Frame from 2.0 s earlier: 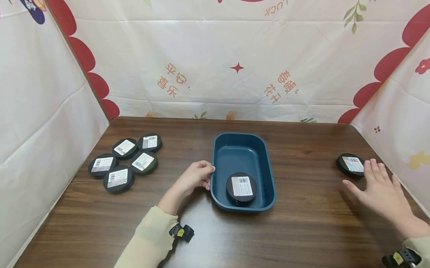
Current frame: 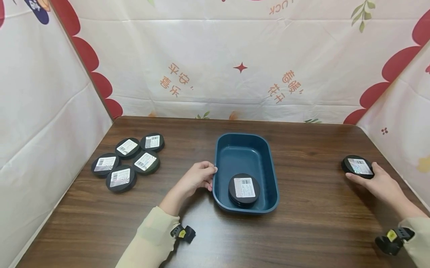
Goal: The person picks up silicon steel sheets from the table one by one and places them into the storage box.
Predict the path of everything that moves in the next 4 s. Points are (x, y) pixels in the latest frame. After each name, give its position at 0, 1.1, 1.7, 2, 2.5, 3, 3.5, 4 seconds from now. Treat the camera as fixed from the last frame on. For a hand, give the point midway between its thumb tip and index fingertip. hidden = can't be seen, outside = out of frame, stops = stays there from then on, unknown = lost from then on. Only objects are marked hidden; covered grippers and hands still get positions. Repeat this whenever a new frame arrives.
right hand: (372, 167) (370, 166) (371, 165) (371, 164) (375, 163) (371, 164) (368, 163) (362, 161)

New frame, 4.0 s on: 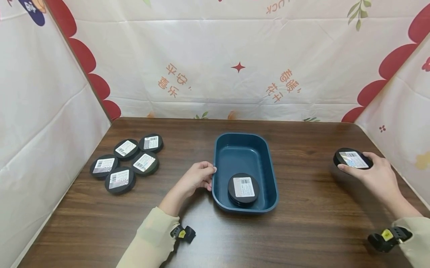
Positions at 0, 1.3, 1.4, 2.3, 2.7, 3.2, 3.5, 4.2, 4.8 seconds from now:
black round disc with barcode label: (352, 159) (324, 157) (320, 157) (300, 160) (289, 160) (279, 164) (270, 168) (255, 176) (245, 182)
right hand: (360, 159) (329, 157) (326, 157) (305, 159) (295, 159) (283, 163) (274, 167) (259, 175) (250, 182)

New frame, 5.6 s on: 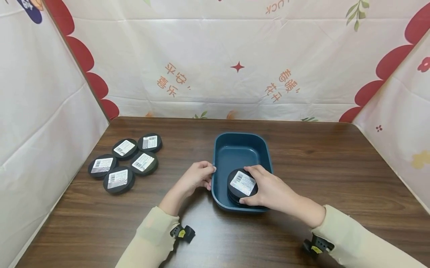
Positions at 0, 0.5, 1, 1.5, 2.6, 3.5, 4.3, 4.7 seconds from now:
left hand: (222, 172) (222, 172) (222, 171) (222, 171) (224, 171) (221, 163) (208, 162) (197, 161)
right hand: (248, 184) (249, 185) (257, 180) (279, 173) (279, 180) stops

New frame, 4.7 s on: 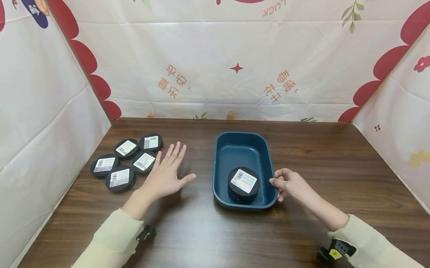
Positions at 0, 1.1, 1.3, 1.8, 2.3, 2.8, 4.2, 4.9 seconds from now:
left hand: (197, 160) (153, 161) (143, 163) (130, 170) (127, 177) (126, 179) (125, 182) (124, 174)

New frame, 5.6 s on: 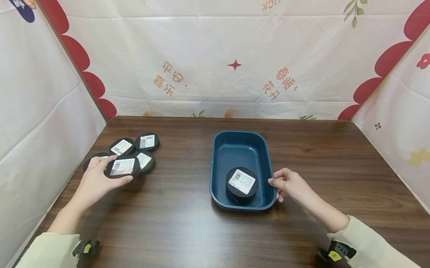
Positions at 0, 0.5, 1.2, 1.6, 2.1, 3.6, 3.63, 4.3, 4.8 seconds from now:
black round disc with barcode label: (123, 167) (140, 160) (170, 151) (184, 147) (201, 144) (234, 143) (234, 143) (237, 148) (238, 152)
left hand: (130, 165) (147, 158) (179, 150) (192, 146) (210, 143) (240, 142) (240, 142) (243, 148) (245, 152)

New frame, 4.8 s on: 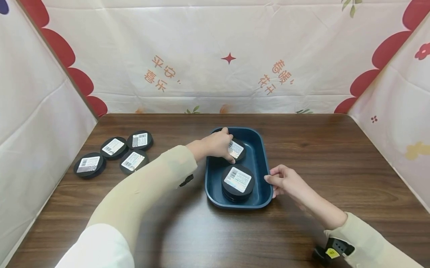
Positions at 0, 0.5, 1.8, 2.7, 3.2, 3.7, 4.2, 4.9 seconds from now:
left hand: (240, 149) (240, 154) (241, 150) (230, 143) (214, 146) (198, 147) (180, 147) (152, 153)

